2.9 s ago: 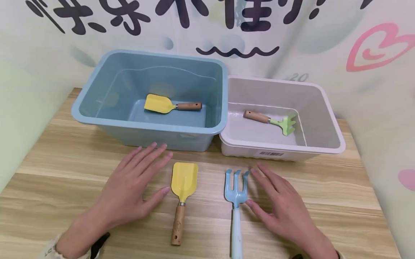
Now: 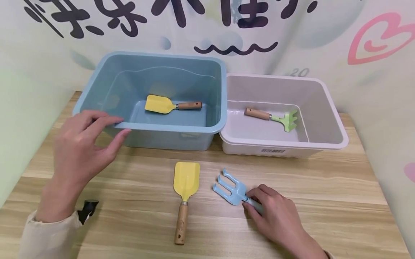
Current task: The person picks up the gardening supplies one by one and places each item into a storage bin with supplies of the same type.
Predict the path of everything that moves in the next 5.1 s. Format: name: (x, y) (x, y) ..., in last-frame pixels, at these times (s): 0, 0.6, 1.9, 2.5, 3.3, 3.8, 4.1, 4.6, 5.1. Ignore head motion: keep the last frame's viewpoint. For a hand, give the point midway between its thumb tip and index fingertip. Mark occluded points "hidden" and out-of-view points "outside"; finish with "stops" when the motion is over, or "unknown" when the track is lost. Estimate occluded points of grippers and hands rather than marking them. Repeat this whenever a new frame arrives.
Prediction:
light blue hand rake: (245, 199) (248, 192) (261, 177) (275, 159) (284, 135) (287, 120) (288, 112) (286, 101) (286, 90)
right hand: (245, 201) (247, 196) (261, 181) (275, 164) (286, 137) (288, 124) (289, 115) (286, 104) (286, 94)

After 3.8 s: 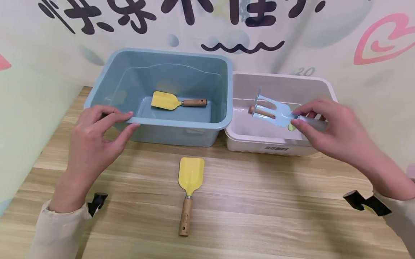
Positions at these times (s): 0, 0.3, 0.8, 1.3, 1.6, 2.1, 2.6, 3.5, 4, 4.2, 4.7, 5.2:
light blue hand rake: (294, 117) (296, 109) (295, 98) (296, 87) (294, 81) (285, 85) (266, 126) stops
right hand: (293, 122) (294, 114) (292, 102) (292, 93) (291, 86) (283, 89) (284, 85) (295, 93) (298, 96) (301, 100) (299, 116) (308, 127)

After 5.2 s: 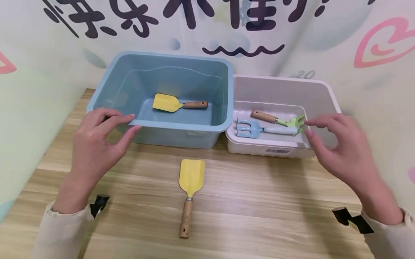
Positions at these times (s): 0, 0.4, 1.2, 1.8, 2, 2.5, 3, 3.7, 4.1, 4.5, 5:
left hand: (135, 123) (135, 124) (134, 121) (166, 149) (176, 163) (186, 189) (187, 201) (189, 203) (188, 201) (187, 195) (191, 196)
right hand: (307, 129) (309, 139) (308, 147) stops

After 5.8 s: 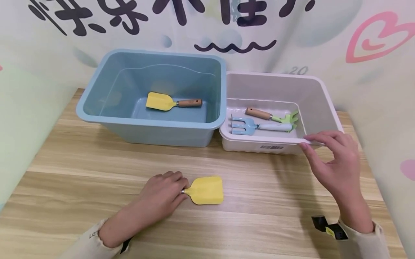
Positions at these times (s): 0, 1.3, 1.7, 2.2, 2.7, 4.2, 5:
yellow shovel with wooden handle: (185, 191) (185, 188) (185, 187) (182, 182) (178, 173) (168, 154) (167, 128)
left hand: (186, 193) (187, 190) (188, 188) (186, 183) (181, 177) (170, 160) (167, 135)

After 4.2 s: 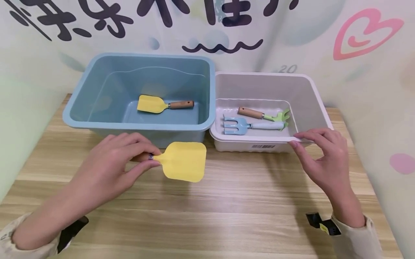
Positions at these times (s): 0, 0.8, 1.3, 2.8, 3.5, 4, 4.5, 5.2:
yellow shovel with wooden handle: (154, 158) (151, 132) (148, 110) (140, 73) (157, 110) stops
left hand: (159, 163) (155, 138) (151, 114) (138, 77) (135, 65) (128, 66) (125, 70) (136, 95)

